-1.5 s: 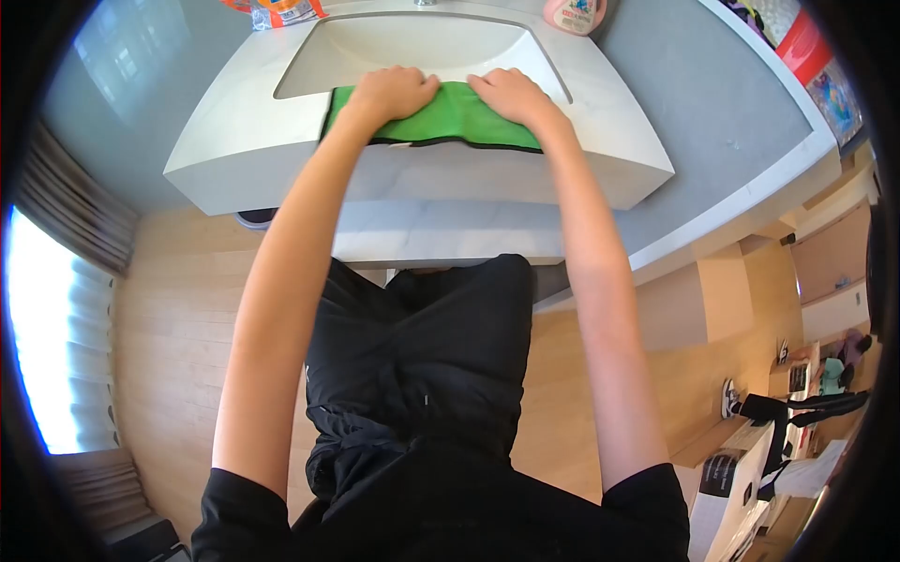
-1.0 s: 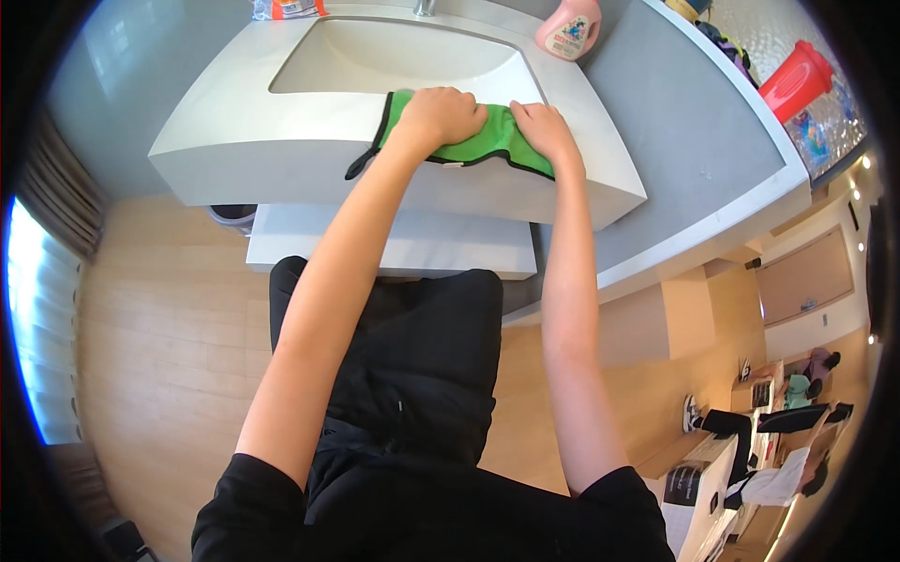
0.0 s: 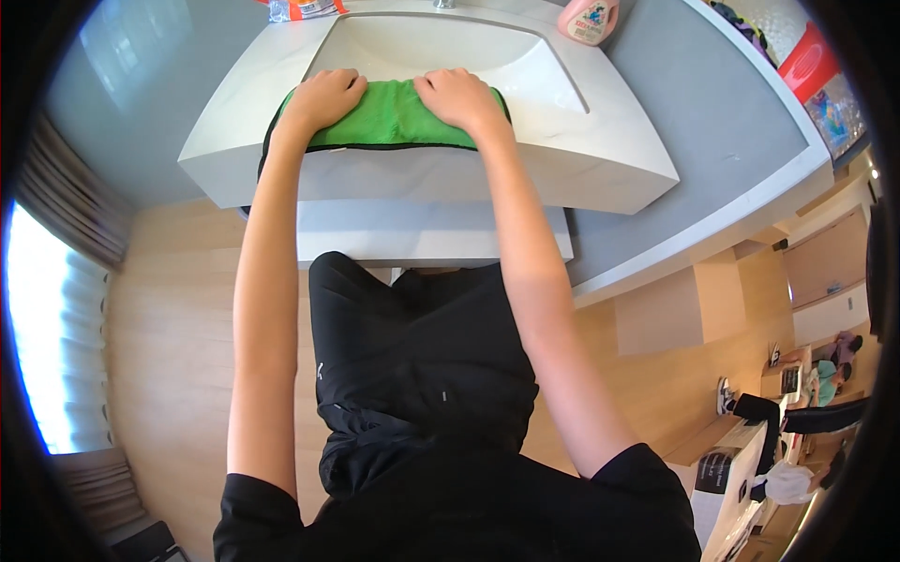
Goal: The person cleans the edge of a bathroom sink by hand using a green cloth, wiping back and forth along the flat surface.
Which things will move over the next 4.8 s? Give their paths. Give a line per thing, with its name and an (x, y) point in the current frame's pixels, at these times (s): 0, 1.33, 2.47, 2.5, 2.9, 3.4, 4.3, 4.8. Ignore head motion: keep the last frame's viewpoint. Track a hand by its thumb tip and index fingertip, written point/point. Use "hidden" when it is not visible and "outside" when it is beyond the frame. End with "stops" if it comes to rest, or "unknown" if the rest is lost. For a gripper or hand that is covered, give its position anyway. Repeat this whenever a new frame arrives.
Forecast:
green cloth with black trim: (390, 112) (461, 146) (441, 166) (443, 166) (431, 146) (435, 174) (452, 132) (441, 111)
left hand: (360, 79)/(351, 88) (442, 116)/(430, 118) (432, 147)/(422, 127) (432, 143)/(420, 126) (413, 121)/(402, 126) (408, 159)/(396, 156) (421, 127)/(415, 103) (424, 90)/(408, 97)
right hand: (421, 78)/(431, 96) (505, 120)/(508, 128) (464, 147)/(467, 138) (461, 146)/(464, 141) (460, 127)/(462, 133) (471, 155)/(478, 164) (483, 128)/(491, 110) (466, 87)/(472, 103)

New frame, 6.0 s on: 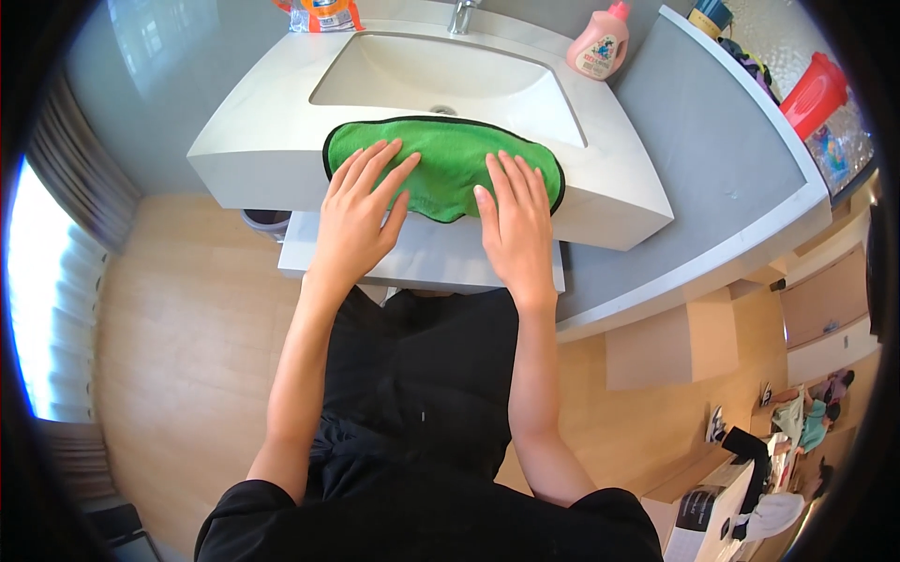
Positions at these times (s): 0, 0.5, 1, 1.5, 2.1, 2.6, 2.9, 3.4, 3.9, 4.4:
green cloth with black trim: (446, 166) (435, 155) (440, 142) (435, 155) (419, 164) (401, 146) (396, 136) (401, 146) (408, 165) (444, 164)
left hand: (402, 192)/(415, 156) (417, 126)/(414, 119) (415, 122)/(409, 130) (410, 147)/(412, 126) (383, 172)/(386, 148) (375, 119)/(365, 122) (366, 112)/(356, 119) (363, 131)/(359, 121) (369, 180)/(360, 145) (417, 155)/(409, 124)
right hand: (480, 190)/(496, 160) (449, 143)/(474, 129) (473, 124)/(478, 136) (472, 148)/(478, 134) (448, 178)/(467, 155) (420, 131)/(439, 133) (424, 120)/(440, 138) (434, 131)/(440, 129) (437, 188)/(456, 158) (471, 155)/(493, 138)

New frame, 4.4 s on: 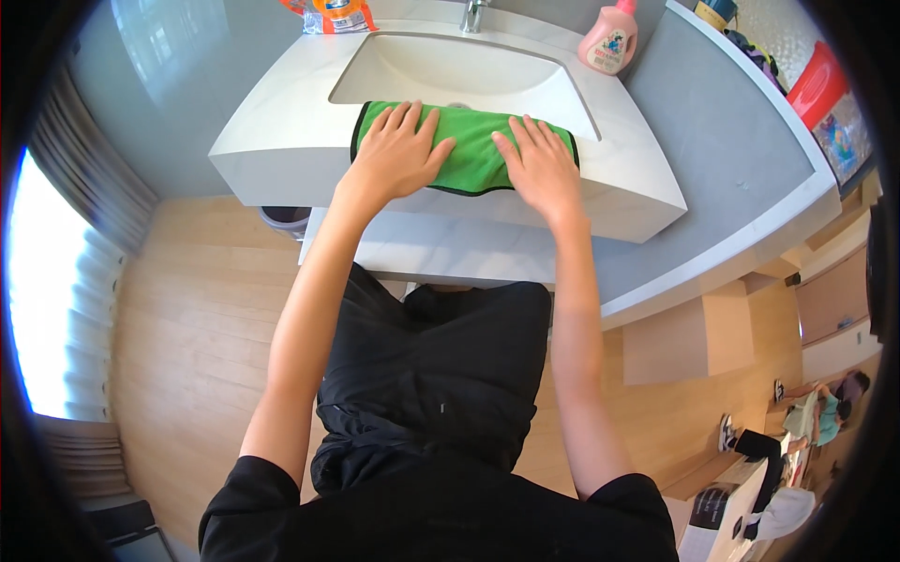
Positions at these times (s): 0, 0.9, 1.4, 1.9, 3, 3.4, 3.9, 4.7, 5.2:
green cloth with black trim: (467, 148) (482, 137) (477, 155) (437, 131) (426, 138) (445, 144) (476, 124) (476, 146) (483, 158)
left hand: (439, 138)/(430, 107) (464, 125)/(451, 108) (456, 168)/(454, 133) (419, 119)/(412, 98) (391, 134)/(380, 110) (409, 147)/(407, 117) (460, 108)/(445, 112) (446, 141)/(449, 114) (449, 162)/(458, 134)
right hand: (496, 138)/(517, 121) (523, 130)/(525, 124) (518, 173)/(526, 149) (451, 120)/(455, 101) (466, 133)/(472, 113) (483, 158)/(497, 133) (510, 110)/(522, 127) (522, 156)/(535, 134) (498, 156)/(522, 140)

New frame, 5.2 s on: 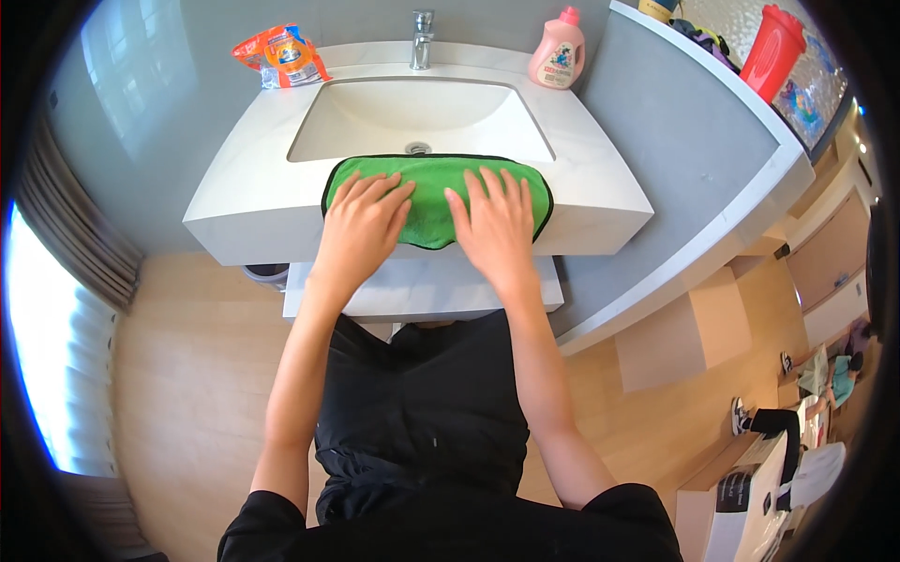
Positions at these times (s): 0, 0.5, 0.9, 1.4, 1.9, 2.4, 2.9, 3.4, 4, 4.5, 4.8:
green cloth with black trim: (436, 198) (458, 185) (468, 178) (468, 184) (457, 202) (434, 184) (427, 173) (428, 190) (424, 188) (425, 181) (429, 188)
left hand: (403, 207)/(409, 179) (442, 162)/(428, 161) (445, 157)/(430, 158) (442, 165)/(434, 158) (424, 217)/(429, 185) (413, 155)/(404, 148) (400, 154)/(390, 157) (396, 210)/(398, 179) (396, 173)/(393, 151) (400, 151)/(386, 159) (397, 157)/(387, 158)
right hand: (450, 194)/(474, 173) (476, 147)/(486, 149) (491, 148)/(496, 155) (502, 155)/(502, 157) (493, 203)/(499, 181) (445, 150)/(465, 155) (454, 145)/(457, 151) (463, 196)/(466, 177) (443, 172)/(455, 153) (452, 147)/(461, 158) (461, 149)/(469, 159)

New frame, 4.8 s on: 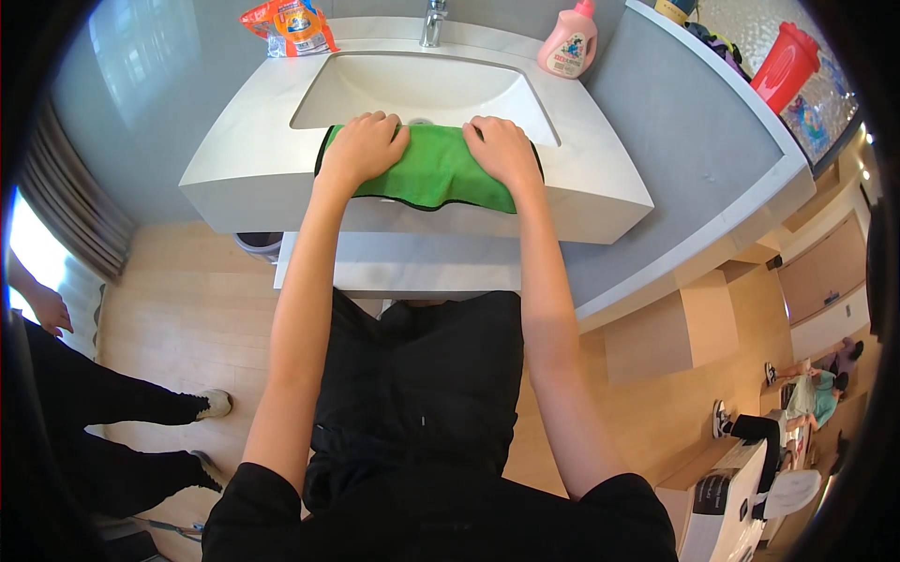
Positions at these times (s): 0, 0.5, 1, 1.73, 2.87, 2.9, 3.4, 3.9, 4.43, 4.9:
green cloth with black trim: (432, 164) (431, 181) (425, 177) (419, 153) (387, 166) (387, 164) (426, 163) (546, 177) (446, 170) (326, 185)
left hand: (402, 130)/(391, 131) (395, 173)/(398, 149) (393, 160)/(389, 136) (395, 124)/(391, 126) (359, 138)/(354, 120) (357, 136)/(352, 120) (395, 143)/(395, 128) (530, 160)/(516, 144) (417, 164)/(409, 137) (286, 188)/(278, 158)
right hand: (467, 128)/(473, 139) (467, 187)/(479, 157) (448, 165)/(472, 142) (455, 118)/(464, 133) (392, 139)/(420, 117) (393, 134)/(419, 114) (452, 141)/(456, 126) (590, 175)/(587, 161) (496, 168)/(502, 147) (364, 193)/(366, 154)

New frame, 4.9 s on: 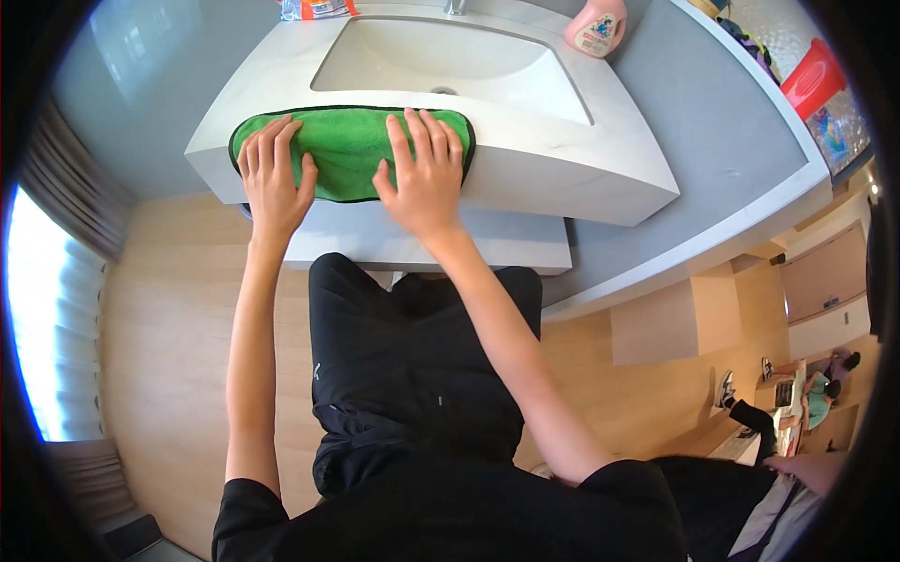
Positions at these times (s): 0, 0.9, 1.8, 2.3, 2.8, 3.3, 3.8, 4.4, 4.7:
green cloth with black trim: (349, 152) (560, 167) (434, 159) (357, 156) (439, 162) (520, 170) (432, 157) (365, 157) (429, 150)
left hand: (303, 154)/(296, 122) (541, 176)/(551, 139) (378, 155)/(385, 119) (297, 156)/(299, 126) (386, 157)/(391, 128) (479, 168)/(495, 138) (371, 146)/(378, 117) (310, 148)/(309, 121) (381, 133)/(385, 110)
right hand: (390, 161)/(394, 120) (597, 181)/(613, 155) (484, 171)/(495, 133) (410, 170)/(405, 129) (493, 169)/(499, 136) (570, 171)/(581, 151) (481, 157)/(492, 126) (419, 157)/(422, 124) (486, 153)/(492, 125)

